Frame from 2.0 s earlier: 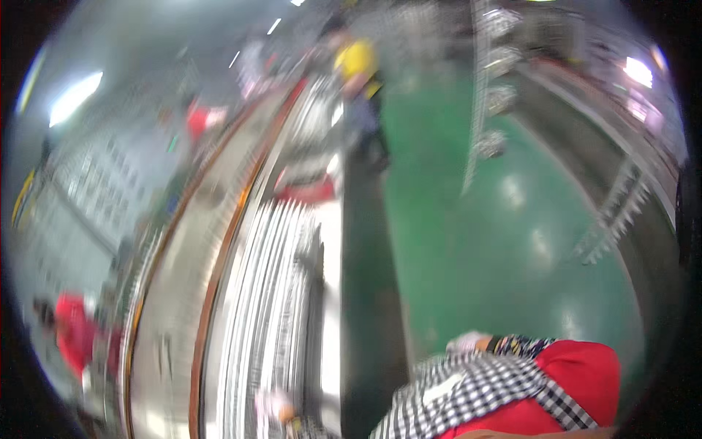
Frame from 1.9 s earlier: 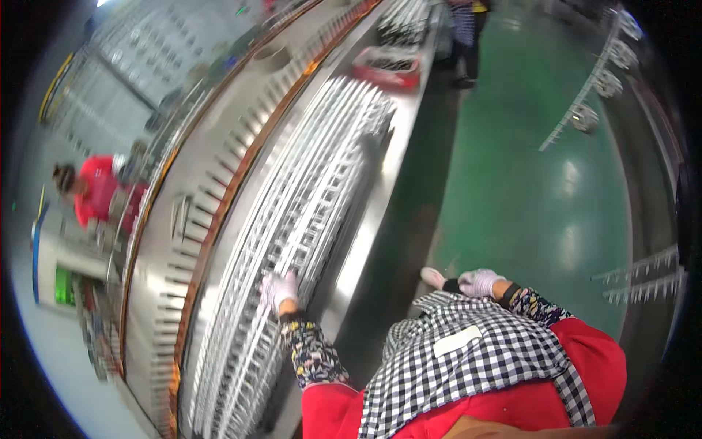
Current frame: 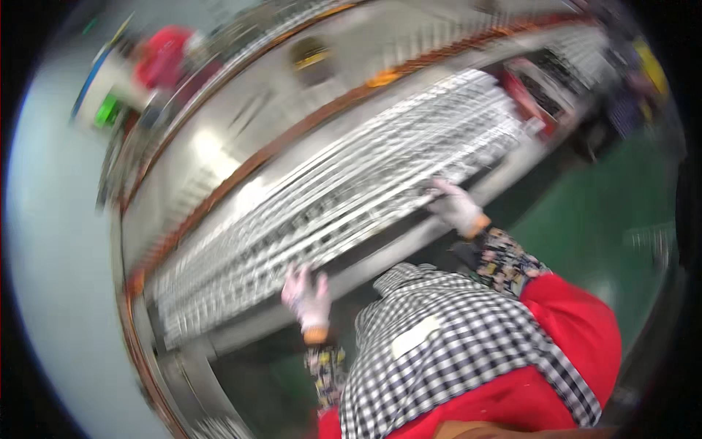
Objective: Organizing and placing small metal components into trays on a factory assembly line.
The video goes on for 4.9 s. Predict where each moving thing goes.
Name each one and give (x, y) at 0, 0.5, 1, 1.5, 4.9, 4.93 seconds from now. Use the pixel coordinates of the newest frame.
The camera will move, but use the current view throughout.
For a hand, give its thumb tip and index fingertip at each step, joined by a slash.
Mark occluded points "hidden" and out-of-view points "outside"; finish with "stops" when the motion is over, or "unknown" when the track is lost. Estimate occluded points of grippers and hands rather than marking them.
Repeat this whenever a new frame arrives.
beige wheel-shaped part with gold center: (311, 61) (311, 61) (247, 97) (104, 129) (213, 225) (215, 226)
beige wheel-shaped part with gold center: hidden hidden outside hidden (278, 177) (275, 175)
left hand: (324, 277)/(312, 267) (274, 267)/(258, 253) (276, 126)/(264, 121) (156, 79)/(169, 70) (227, 245)/(225, 239) (227, 246)/(223, 239)
right hand: (439, 187)/(433, 183) (433, 185)/(424, 188) (467, 181)/(455, 180) (437, 214)/(426, 211) (277, 207)/(277, 207) (272, 207)/(272, 209)

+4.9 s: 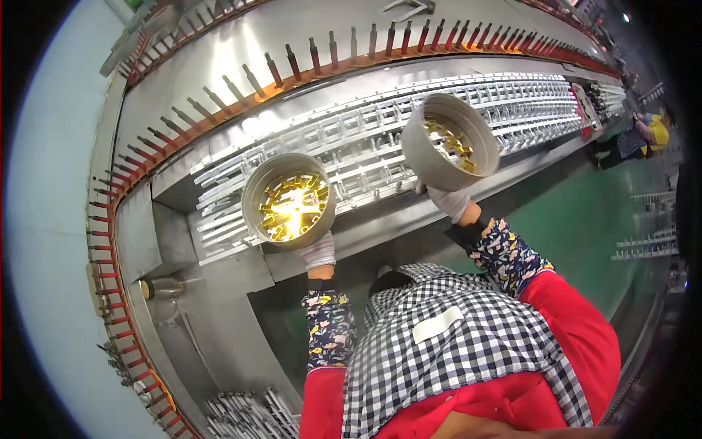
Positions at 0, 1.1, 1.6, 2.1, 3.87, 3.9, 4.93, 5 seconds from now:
beige wheel-shaped part with gold center: (288, 201) (250, 196) (183, 194) stops
beige wheel-shaped part with gold center: (450, 143) (364, 150) (261, 126) stops
long silver rod with pegs: (400, 191) (400, 191) (400, 191) (400, 191) (453, 80) (454, 78) (460, 106) (466, 108)
left hand: (310, 225)/(300, 216) (281, 226)/(276, 223) (288, 196)/(264, 195) (259, 185)/(255, 186) (422, 79)/(403, 93) (422, 78)/(404, 93) (392, 96)/(383, 103) (394, 88)/(386, 95)
right hand: (418, 177)/(411, 177) (371, 209)/(366, 190) (480, 207)/(475, 203) (483, 207)/(477, 205) (522, 11)/(512, 10) (521, 5)/(510, 3) outside outside

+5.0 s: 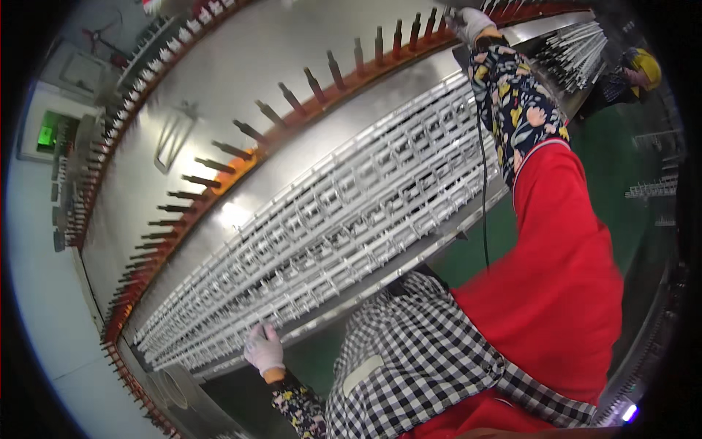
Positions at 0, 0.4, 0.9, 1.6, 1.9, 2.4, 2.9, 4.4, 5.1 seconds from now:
blue-gray wheel-shaped part with gold center: (442, 3) (441, 35) (426, 151) (198, 369) (195, 361) (147, 382) stops
long silver rod with pegs: (362, 296) (350, 302) (287, 318) (237, 361) (237, 361) (262, 330) (319, 283) (325, 273) (360, 282)
left hand: (268, 323)/(265, 325) (260, 322)/(259, 323) (276, 302)/(269, 304) (274, 394)/(271, 390) (267, 388)/(264, 383) (227, 345)/(208, 340) (218, 365)/(209, 362) (282, 313)/(270, 308) (291, 332)/(281, 323)
right hand: (457, 7)/(454, 4) (435, 34)/(436, 31) (325, 209)/(294, 182) (233, 333)/(223, 325) (236, 328)/(235, 321) (261, 356)/(253, 344) (349, 327)/(343, 312) (465, 177)/(457, 163) (494, 41)/(493, 41)

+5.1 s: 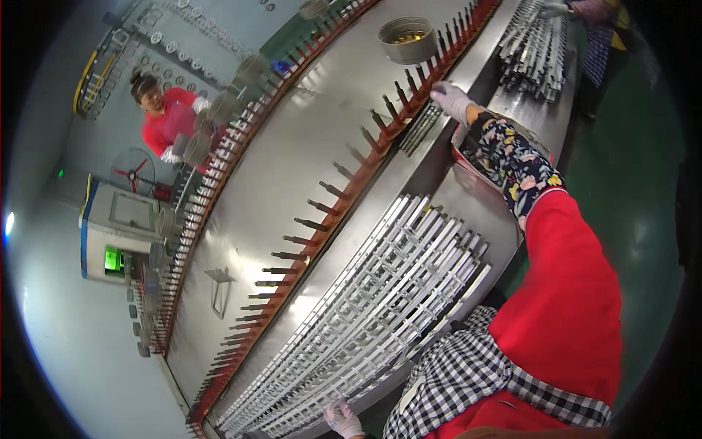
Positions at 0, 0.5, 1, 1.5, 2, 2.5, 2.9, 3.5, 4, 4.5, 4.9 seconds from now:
beige wheel-shaped part with gold center: (407, 40) (429, 117) (446, 232) (282, 373) (278, 370) (269, 389) stops
long silver rod with pegs: (395, 362) (367, 391) (366, 362) (336, 333) (336, 333) (336, 333) (336, 333) (338, 328) (346, 318) (342, 316) (338, 331)
left hand: (344, 405)/(337, 401) (341, 402)/(339, 400) (358, 376)/(344, 373) (393, 424)/(388, 419) (375, 425)/(371, 419) (366, 403)/(363, 395) (364, 354)/(360, 344) (332, 334)/(334, 334) (334, 329)/(338, 328) (340, 329)/(335, 330) (334, 354)/(331, 350)
right hand: (432, 95)/(434, 90) (408, 20)/(404, 23) (439, 260)/(431, 261) (306, 379)/(303, 375) (311, 363)/(313, 358) (320, 377)/(314, 368) (453, 329)/(450, 324) (435, 302)/(425, 295) (380, 295)/(387, 284) (380, 294)/(387, 283) (397, 343)/(383, 312)

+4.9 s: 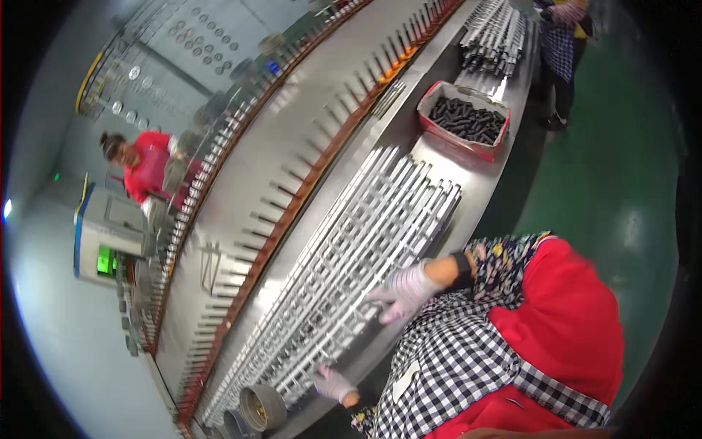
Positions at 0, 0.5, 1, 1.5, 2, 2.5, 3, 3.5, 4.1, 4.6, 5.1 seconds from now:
beige wheel-shaped part with gold center: hidden outside outside (404, 8) (370, 94) (296, 317) (286, 332) (280, 354) (280, 354) (280, 354) hidden
long silver rod with pegs: (329, 357) (367, 346) (359, 375) (355, 393) (340, 360) (336, 340) (329, 347) (334, 334) (335, 348) (350, 373) (385, 367)
left hand: (324, 373)/(321, 368) (311, 373)/(308, 378) (310, 378)/(306, 380) (318, 392)/(311, 394) (310, 360)/(316, 360) (317, 344)/(319, 342) (313, 363)/(309, 357) (329, 348)/(315, 342) (318, 382)/(313, 382) (321, 377)/(316, 382) (315, 376)/(317, 388)
right hand: (386, 318)/(368, 292) (428, 104)/(425, 109) (423, 47)/(425, 46) (417, 34)/(417, 28) (470, 54)/(465, 61) (333, 342)/(324, 336) (318, 341)/(316, 335) (453, 244)/(450, 230) (437, 202)/(443, 208) (440, 72)/(440, 76) (422, 31)/(428, 28)

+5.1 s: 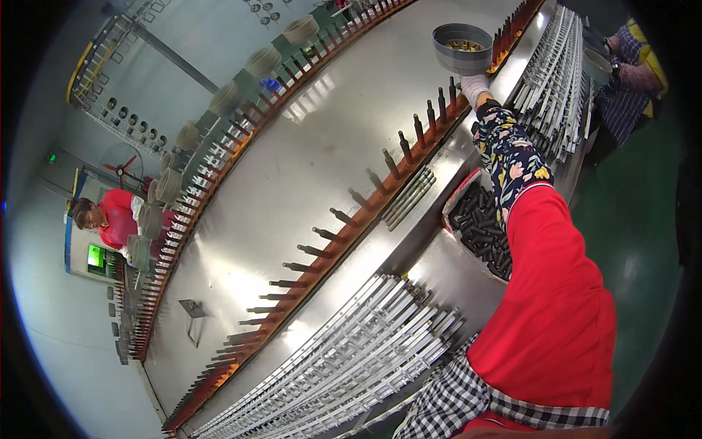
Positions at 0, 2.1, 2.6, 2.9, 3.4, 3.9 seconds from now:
beige wheel-shaped part with gold center: hidden (287, 432) outside outside outside hidden
blue-gray wheel-shaped part with gold center: (462, 48) outside outside outside outside outside
long silver rod with pegs: (362, 428) (318, 424) (304, 430) (335, 431) outside hidden
left hand: outside (309, 428)/(307, 422) (258, 436)/(261, 429) (263, 438)/(275, 432) outside unknown
right hand: (454, 77)/(461, 71) (387, 392)/(384, 386) (414, 374)/(415, 365) (442, 401)/(453, 391) outside outside

